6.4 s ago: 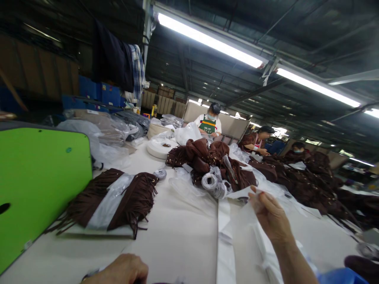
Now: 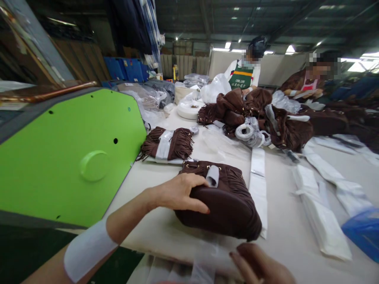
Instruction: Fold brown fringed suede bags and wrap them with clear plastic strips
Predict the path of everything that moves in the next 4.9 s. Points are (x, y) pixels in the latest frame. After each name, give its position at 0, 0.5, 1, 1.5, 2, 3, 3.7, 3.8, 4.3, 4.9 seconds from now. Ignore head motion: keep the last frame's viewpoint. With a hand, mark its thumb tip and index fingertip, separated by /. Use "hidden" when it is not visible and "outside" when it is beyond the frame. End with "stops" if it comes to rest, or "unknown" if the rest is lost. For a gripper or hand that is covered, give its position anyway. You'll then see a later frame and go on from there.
brown fringed suede bag: (218, 201) (216, 198) (214, 198) (214, 194) (208, 189) (207, 182) (209, 180) stops
left hand: (206, 210)/(209, 192) (206, 201)/(208, 197) (204, 206)/(208, 195) (194, 196)/(201, 183) (183, 195)/(191, 192) (210, 215)/(216, 197) (204, 203)/(213, 193) (204, 201)/(213, 191) (203, 192)/(209, 183) (210, 209)/(210, 208)

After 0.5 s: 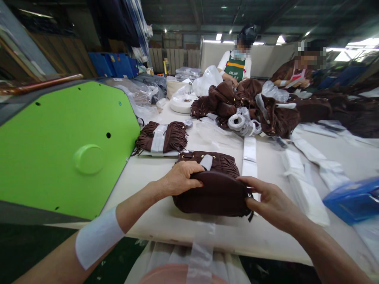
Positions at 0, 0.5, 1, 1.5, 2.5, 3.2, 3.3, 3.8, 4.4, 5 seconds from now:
brown fringed suede bag: (212, 185) (210, 184) (210, 181) (205, 178) (203, 172) (204, 169) (204, 169) (205, 168) (205, 168) (203, 165)
left hand: (202, 185)/(203, 181) (200, 188)/(203, 179) (191, 183)/(197, 170) (180, 183)/(188, 180) (206, 198)/(211, 182) (200, 188)/(208, 179) (200, 185)/(208, 176) (199, 178)/(204, 170) (205, 193)/(206, 192) (214, 182)/(212, 182)
right hand: (249, 199)/(232, 185) (236, 193)/(231, 173) (223, 190)/(225, 182) (228, 192)/(224, 188) (218, 185)/(213, 184) (222, 194)/(212, 186) (221, 192)/(211, 183) (219, 199)/(209, 193) (211, 187)/(211, 190) (216, 173)/(213, 172)

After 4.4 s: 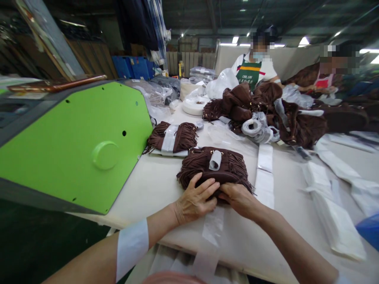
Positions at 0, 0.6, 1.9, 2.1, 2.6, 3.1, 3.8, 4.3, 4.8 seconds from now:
brown fringed suede bag: (214, 173) (214, 167) (226, 139) (223, 143) (224, 148) (222, 145) (215, 163) (215, 174) (214, 178)
left hand: (214, 201)/(215, 200) (225, 190)/(222, 191) (227, 149)/(228, 151) (224, 154)/(224, 154) (222, 150)/(220, 152) (224, 155)/(226, 157) (217, 180)/(219, 180) (208, 204)/(205, 190) (218, 188)/(214, 184)
right hand: (220, 194)/(220, 198) (227, 181)/(223, 179) (238, 155)/(231, 149) (235, 157)/(229, 151) (234, 169)/(233, 165) (227, 164)/(224, 165) (234, 184)/(229, 181) unknown

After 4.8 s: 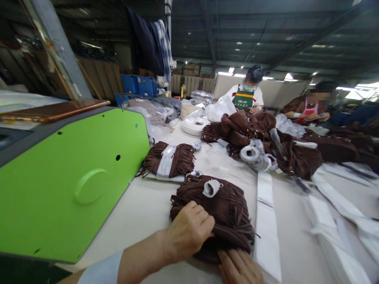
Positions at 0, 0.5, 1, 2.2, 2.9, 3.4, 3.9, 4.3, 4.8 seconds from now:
left hand: (216, 231)/(212, 225) (199, 256)/(212, 240) (204, 265)/(211, 247) (210, 258)/(214, 250) (208, 242)/(212, 239) (210, 255)/(216, 246) (206, 255)/(213, 244) (207, 247)/(211, 243) (210, 240)/(211, 240)
right hand: (228, 257)/(217, 252) (229, 272)/(217, 265) outside/(206, 272) (218, 224)/(220, 206) outside/(214, 278) outside/(197, 271) (227, 248)/(217, 233) (256, 208)/(255, 201) (215, 195)/(203, 184)

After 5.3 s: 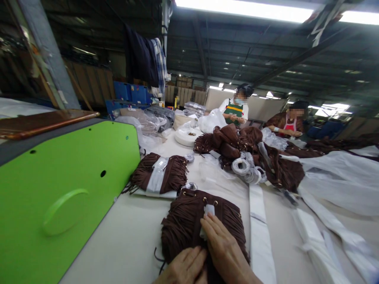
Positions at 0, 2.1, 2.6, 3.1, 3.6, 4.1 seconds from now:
brown fringed suede bag: (204, 231) hidden (209, 243) (209, 244) (208, 238) (205, 236)

